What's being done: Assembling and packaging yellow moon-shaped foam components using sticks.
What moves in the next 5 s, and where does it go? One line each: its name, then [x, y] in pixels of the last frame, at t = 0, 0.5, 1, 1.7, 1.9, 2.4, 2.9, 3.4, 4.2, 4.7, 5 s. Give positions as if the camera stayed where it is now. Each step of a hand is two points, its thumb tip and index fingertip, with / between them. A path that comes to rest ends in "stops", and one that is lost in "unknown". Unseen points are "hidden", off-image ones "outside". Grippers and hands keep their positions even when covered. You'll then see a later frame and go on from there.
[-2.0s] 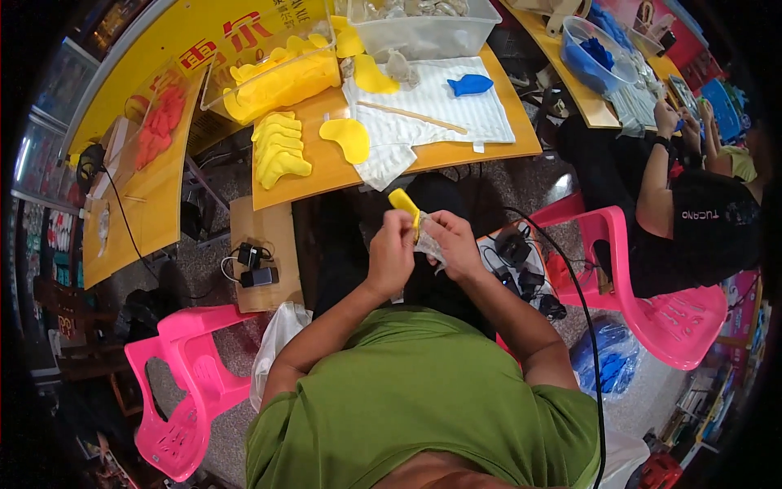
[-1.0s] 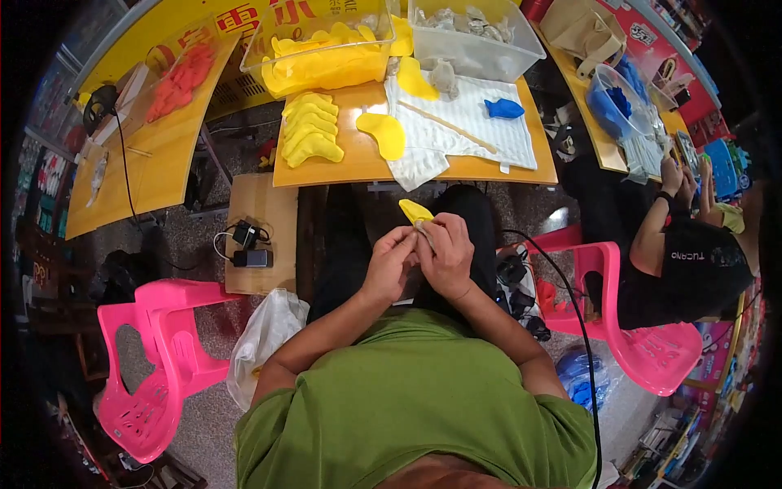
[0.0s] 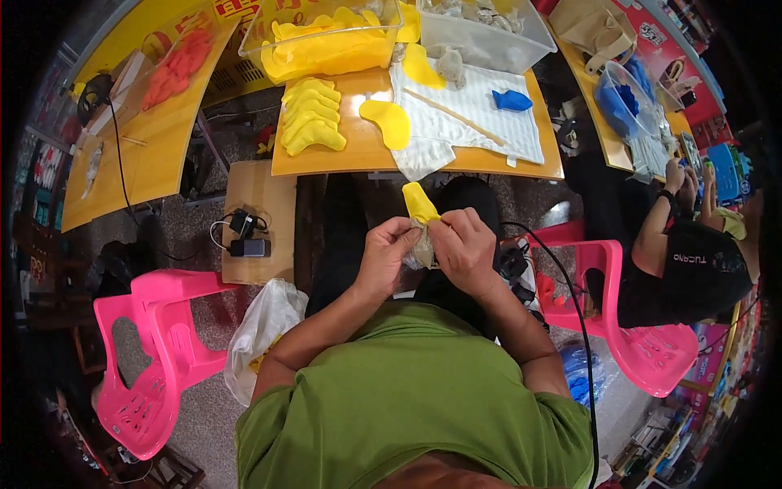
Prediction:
yellow crescent-shaped fabric shell: [420, 205] [422, 213] [421, 218] [415, 229] [415, 232] [418, 250] [428, 249] [410, 245] [409, 239] [414, 241] [402, 231]
small translucent pouch of filling: [420, 248] [420, 254] [414, 254] [412, 261] [411, 268] [404, 274] [415, 273] [406, 271] [393, 270] [394, 273] [393, 257]
left hand: [418, 231]/[422, 226] [425, 234]/[419, 234] [415, 230]/[413, 230] [407, 234]/[409, 235] [408, 237]/[414, 236] [414, 242]/[420, 238] [427, 249]/[427, 248] [406, 250]/[406, 249] [402, 243]/[407, 237] [401, 246]/[406, 245] [389, 229]/[399, 223]
right hand: [439, 234]/[437, 223] [440, 237]/[443, 233] [432, 244]/[437, 237] [425, 258]/[424, 254] [422, 263]/[422, 260] [431, 239]/[425, 236] [435, 232]/[431, 227] [417, 241]/[412, 237] [409, 259]/[416, 257] [412, 263]/[420, 260] [434, 258]/[440, 228]

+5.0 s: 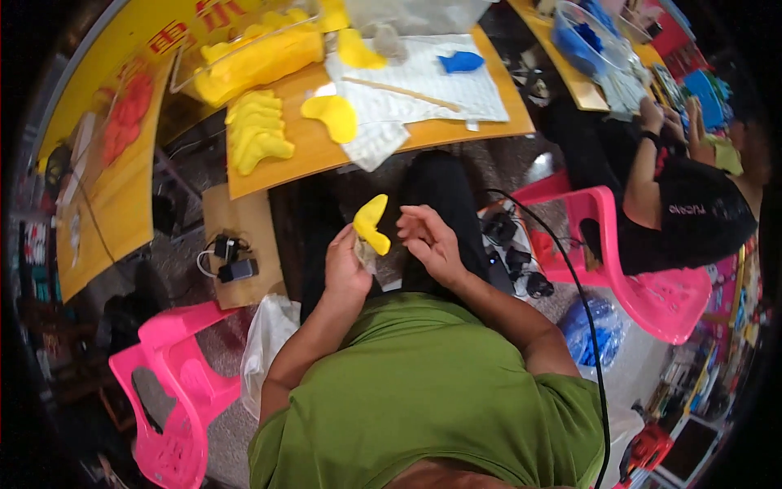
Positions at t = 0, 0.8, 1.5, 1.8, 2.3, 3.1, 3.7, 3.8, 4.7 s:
yellow crescent-shaped fabric shell: [369, 224] [380, 177] [402, 189] [403, 189] [401, 193] [422, 193] [425, 208] [429, 214] [412, 212]
small translucent pouch of filling: [365, 253] [385, 201] [413, 202] [418, 200] [416, 213] [429, 213] [439, 229] [443, 232] [420, 231]
left hand: [355, 226]/[364, 217] [375, 219]/[367, 216] [390, 203]/[390, 206] [392, 206]/[386, 206] [394, 222]/[391, 209] [411, 223]/[407, 218] [431, 231]/[433, 233] [438, 239]/[441, 239] [412, 223]/[409, 221]
right hand: [405, 246]/[404, 213] [396, 203]/[391, 187] [415, 206]/[408, 193] [420, 202]/[413, 194] [423, 210]/[412, 197] [421, 211]/[429, 203] [449, 234]/[440, 219] [454, 236]/[445, 224] [434, 235]/[422, 223]

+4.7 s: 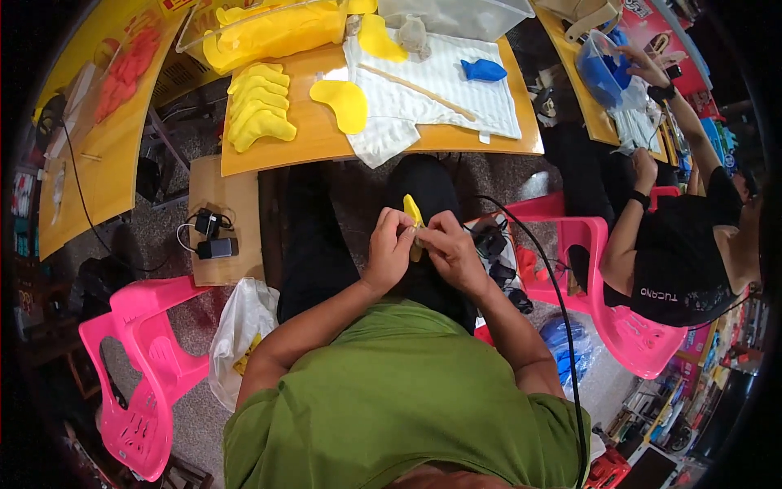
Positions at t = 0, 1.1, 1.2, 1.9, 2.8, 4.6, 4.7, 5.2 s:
yellow crescent-shaped fabric shell: [413, 216] [417, 218] [417, 218] [416, 227] [415, 237] [440, 242] [436, 240] [423, 258]
small translucent pouch of filling: [418, 237] [421, 248] [421, 248] [421, 230] hidden hidden hidden [426, 251]
left hand: [411, 228]/[409, 225] [420, 234]/[417, 234] [421, 235]/[418, 234] [407, 230]/[411, 228] [405, 231]/[403, 238] [395, 250]/[396, 253] [395, 253]/[396, 256] [413, 258]/[415, 244]
right hand: [432, 244]/[423, 230] [428, 243]/[428, 234] [429, 242]/[428, 234] [423, 240]/[426, 223] [412, 257]/[418, 236] [450, 262]/[439, 250] [449, 265]/[439, 254] [439, 251]/[425, 248]

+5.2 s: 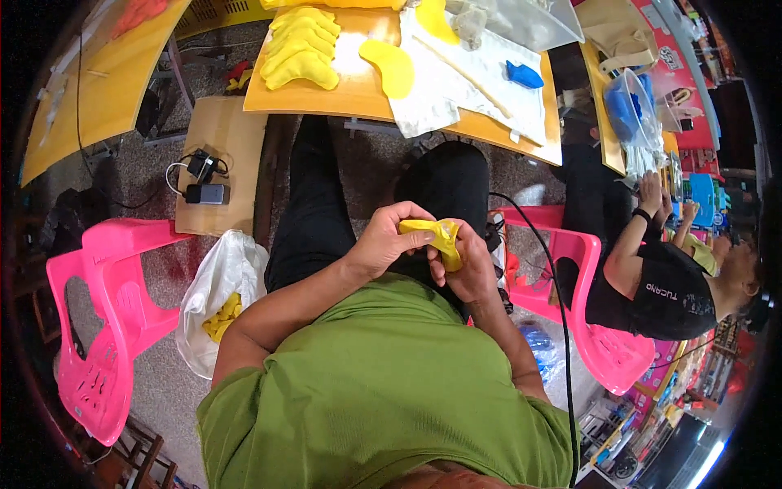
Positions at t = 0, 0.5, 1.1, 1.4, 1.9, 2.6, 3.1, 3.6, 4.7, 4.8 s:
yellow crescent-shaped fabric shell: [440, 236] [430, 234] [433, 244] [430, 240] [429, 247] [432, 240] [431, 238] [430, 230] [404, 218] [439, 223]
left hand: [432, 234]/[433, 221] [425, 231]/[419, 234] [425, 235]/[419, 230] [432, 242]/[430, 230] [429, 262]/[420, 237] [428, 241]/[414, 236] [424, 244]/[413, 235] [421, 234]/[417, 227] [408, 263]/[436, 214] [409, 264]/[433, 217]
right hand: [459, 232]/[443, 227] [446, 232]/[434, 235] [445, 236]/[437, 239] [444, 238]/[442, 239] [443, 241]/[444, 248] [432, 249]/[429, 241] [434, 244]/[428, 241] [442, 233]/[427, 235] [437, 248]/[436, 235] [428, 245]/[426, 233]

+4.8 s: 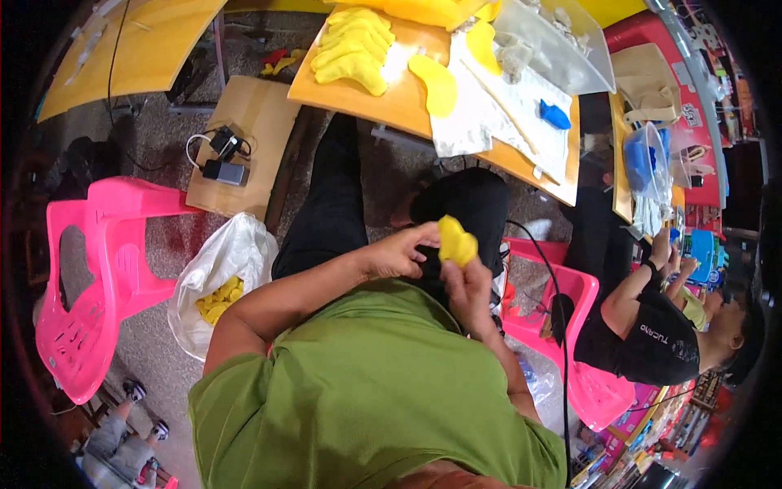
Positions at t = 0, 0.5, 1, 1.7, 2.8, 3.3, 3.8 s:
yellow crescent-shaped fabric shell: [456, 242] [444, 246] [435, 242] [437, 250] [451, 245] [372, 143] [348, 66]
left hand: [420, 278]/[449, 236] [439, 247]/[444, 235] [422, 244]/[420, 236] [423, 259]/[420, 242] [451, 236]/[457, 211] [362, 141]/[361, 133] [360, 90]/[356, 49]
right hand: [442, 262]/[441, 250] [450, 266]/[440, 255] [444, 263]/[442, 252] [444, 263]/[448, 244] [457, 242]/[462, 240] [380, 140]/[385, 137] [404, 80]/[410, 73]

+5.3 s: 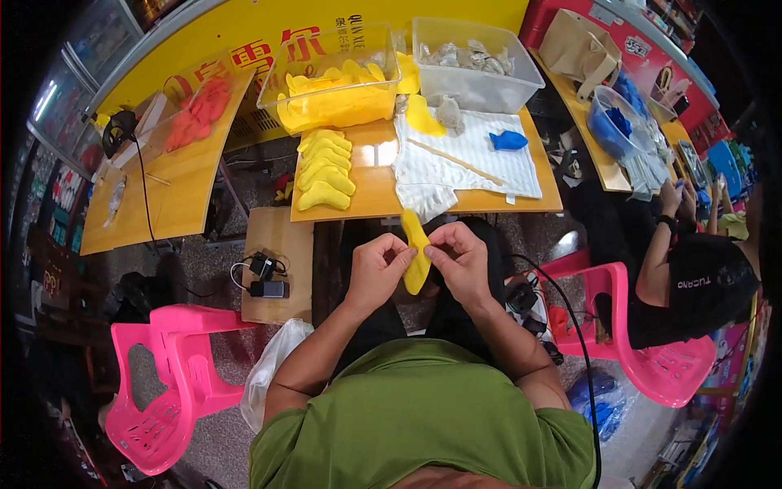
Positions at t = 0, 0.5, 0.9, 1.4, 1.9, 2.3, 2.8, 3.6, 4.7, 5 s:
yellow crescent-shaped fabric shell: [417, 251] [421, 258] [409, 262] [413, 267] [407, 267] [404, 269] [400, 266] [398, 285] [392, 273] [397, 272]
left hand: [413, 249]/[406, 255] [419, 264]/[411, 267] [406, 268]/[401, 259] [404, 271]/[407, 254] [401, 271]/[401, 261] [409, 267]/[408, 262] [407, 260]/[403, 256] [407, 270]/[414, 251] stops
right hand: [424, 251]/[431, 241] [421, 274]/[428, 263] [417, 271]/[423, 263] [415, 278]/[419, 270] [410, 283]/[413, 277] [410, 286]/[412, 280] [413, 273]/[421, 261] [412, 282]/[417, 279] [407, 274]/[412, 272] [412, 274]/[418, 275]

